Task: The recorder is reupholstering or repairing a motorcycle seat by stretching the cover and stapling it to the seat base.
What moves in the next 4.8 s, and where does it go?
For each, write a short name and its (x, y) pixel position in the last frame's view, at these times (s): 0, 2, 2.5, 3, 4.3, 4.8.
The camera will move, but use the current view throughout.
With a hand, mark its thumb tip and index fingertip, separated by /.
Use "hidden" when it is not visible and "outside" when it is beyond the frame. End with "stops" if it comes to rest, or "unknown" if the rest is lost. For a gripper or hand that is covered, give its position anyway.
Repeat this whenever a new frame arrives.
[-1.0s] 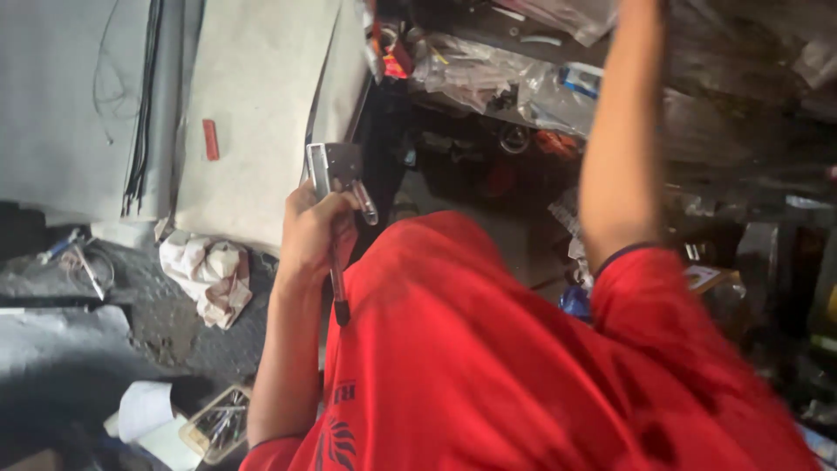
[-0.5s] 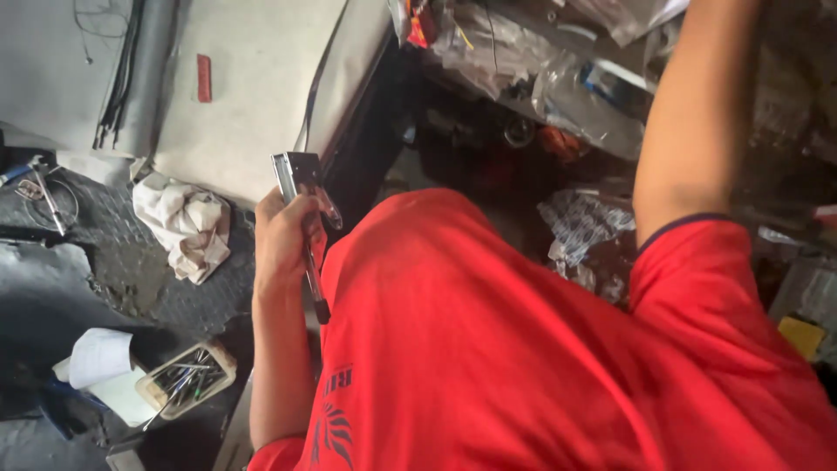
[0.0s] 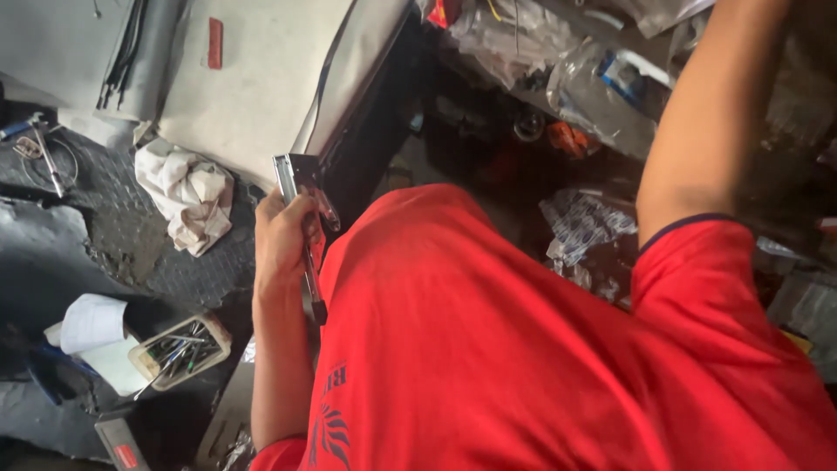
metal staple gun: (302, 192) (293, 219) (244, 255) (116, 464) outside outside
strip of staples: hidden hidden (333, 276) outside hidden hidden
left hand: (313, 204)/(314, 205) (269, 216)/(291, 212) (295, 262)/(248, 233) (211, 430)/(142, 431) outside outside

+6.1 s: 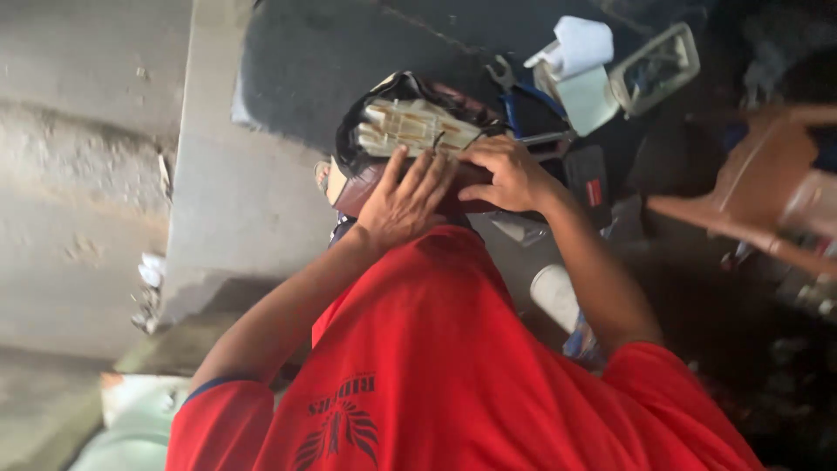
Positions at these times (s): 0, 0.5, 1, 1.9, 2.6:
metal staple gun: (547, 144) (547, 144) (547, 144) (540, 148) (481, 214)
brown and cream motorcycle seat: (412, 147) (399, 125) (390, 114) (400, 175) (439, 181)
left hand: (444, 215)/(454, 157) (480, 133)/(498, 92) (495, 118)/(490, 85) (445, 220)/(445, 213) (449, 231)/(449, 223)
right hand: (463, 196)/(461, 159) (499, 121)/(516, 98) (503, 89)/(502, 88) (525, 186)/(533, 149) (483, 229)/(493, 240)

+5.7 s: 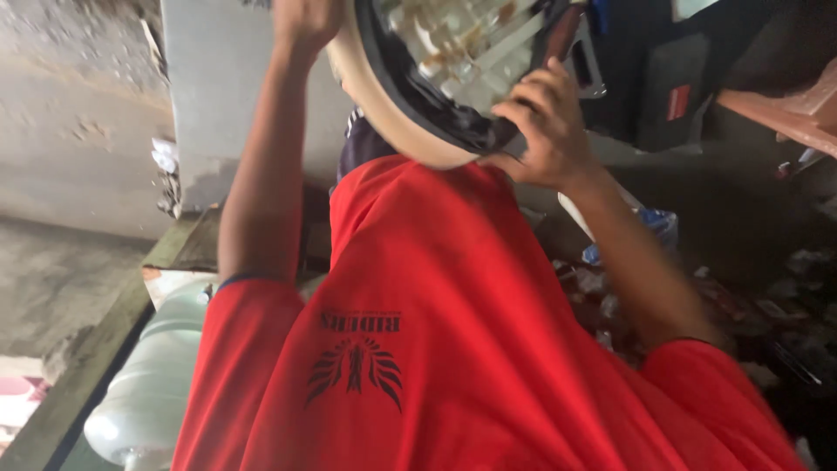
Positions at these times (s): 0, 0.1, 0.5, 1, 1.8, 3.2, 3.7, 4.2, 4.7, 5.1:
brown and cream motorcycle seat: (451, 68) (434, 68) (435, 54) (474, 64) (474, 33) outside outside outside outside outside
left hand: outside outside (476, 146)/(473, 114) (493, 92)/(492, 77) outside (395, 32)/outside (390, 39)/outside outside (398, 39)/outside outside
right hand: (475, 159)/(501, 107) (494, 165)/(514, 115) (535, 139)/(546, 111) (568, 89)/(574, 59) outside outside (353, 2)/outside outside outside outside

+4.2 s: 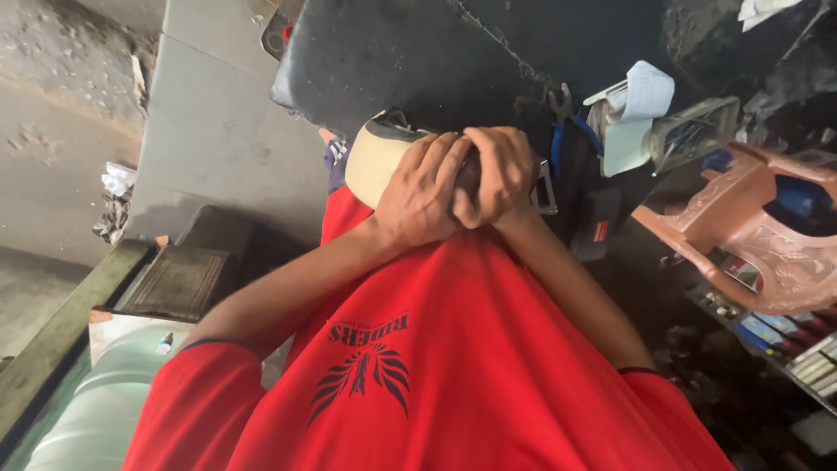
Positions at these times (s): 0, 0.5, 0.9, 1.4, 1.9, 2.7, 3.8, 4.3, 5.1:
metal staple gun: (544, 188) (544, 188) (544, 188) (544, 188) (540, 179) (513, 224) (510, 218) (515, 199) (533, 182)
brown and cream motorcycle seat: (432, 164) (429, 171) (432, 146) (437, 135) (452, 153) (461, 145) (442, 148) (457, 143) (453, 144)
left hand: (461, 197)/(465, 139) (449, 212)/(462, 161) (461, 194)/(459, 149) (470, 210)/(470, 190) (477, 204)/(481, 204) (484, 209)/(485, 203) (470, 215)/(465, 212) (473, 226)/(468, 225) (437, 206)/(458, 171)
right hand: (446, 194)/(467, 132) (447, 200)/(469, 157) (449, 185)/(472, 140) (460, 228)/(485, 190) (516, 200)/(541, 183) (516, 243)/(520, 220) (522, 237)/(521, 225) (522, 221)/(528, 206) (477, 208)/(501, 177)

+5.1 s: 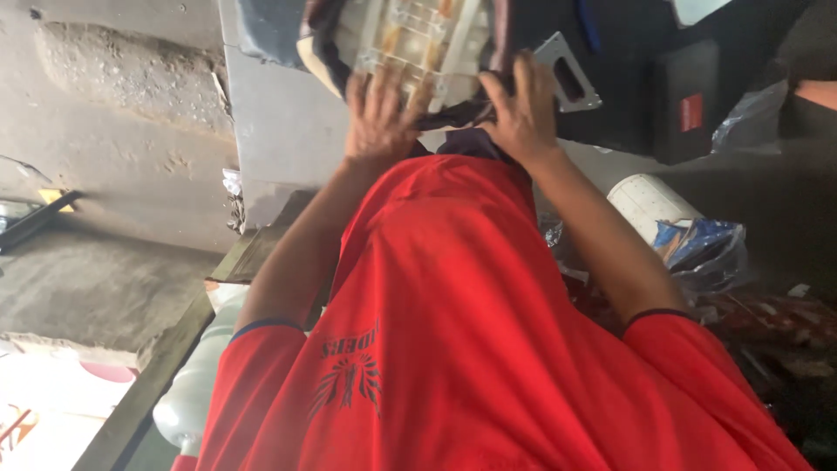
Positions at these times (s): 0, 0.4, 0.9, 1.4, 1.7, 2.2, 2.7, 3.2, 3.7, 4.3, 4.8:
brown and cream motorcycle seat: (412, 50) (405, 53) (373, 93) (357, 88) (347, 79) (343, 50) (339, 50) (344, 44) (345, 63) outside (361, 18)
left hand: (418, 132)/(425, 81) (386, 125)/(387, 59) (388, 41)/(359, 53) (370, 156)/(351, 39) (364, 127)/(358, 34) (350, 112)/(353, 15) (376, 103)/(383, 22) (391, 96)/(394, 8) (393, 98)/(404, 34) (348, 88)/outside (430, 103)/(431, 89)
right hand: (475, 125)/(482, 74) (435, 143)/(454, 112) (409, 118)/(433, 61) (382, 125)/(395, 47) (360, 124)/(388, 30) (345, 74)/outside (368, 62)/(395, 10) (389, 45)/(405, 3) (414, 62)/(430, 34) (337, 102)/outside (437, 87)/(435, 67)

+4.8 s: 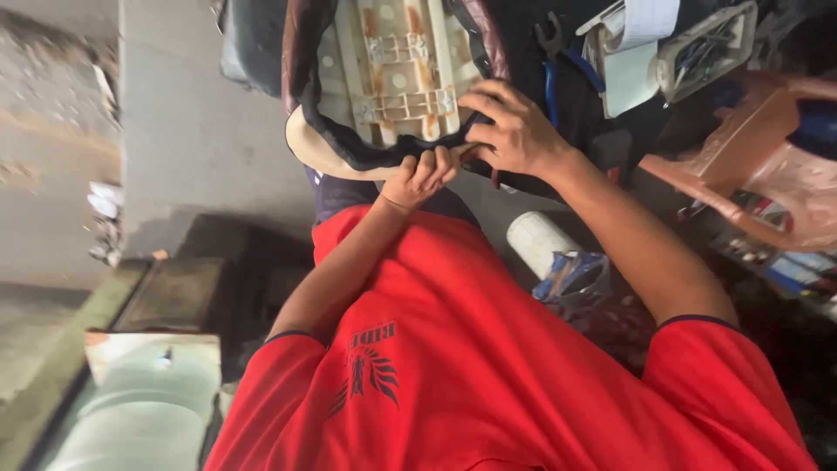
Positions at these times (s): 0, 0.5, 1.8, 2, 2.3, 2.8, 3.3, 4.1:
metal staple gun: hidden hidden (485, 155) (478, 146) (480, 136) (481, 154) (514, 121) (560, 142)
brown and cream motorcycle seat: (395, 76) (397, 98) (402, 85) (398, 86) (403, 86) (397, 91) (398, 98) (444, 102)
left hand: (440, 158)/(448, 148) (441, 163)/(448, 144) (456, 136)/(410, 75) (458, 131)/(411, 74) (436, 120)/(425, 72) (443, 137)/(415, 74) (402, 152)/(399, 90) (423, 194)/(445, 128)
right hand: (469, 152)/(475, 136) (455, 144)/(459, 134) (491, 175)/(497, 168) (483, 166)/(495, 174) (474, 153)/(482, 166) (479, 175)/(479, 177) (486, 152)/(513, 125) (472, 157)/(467, 122)

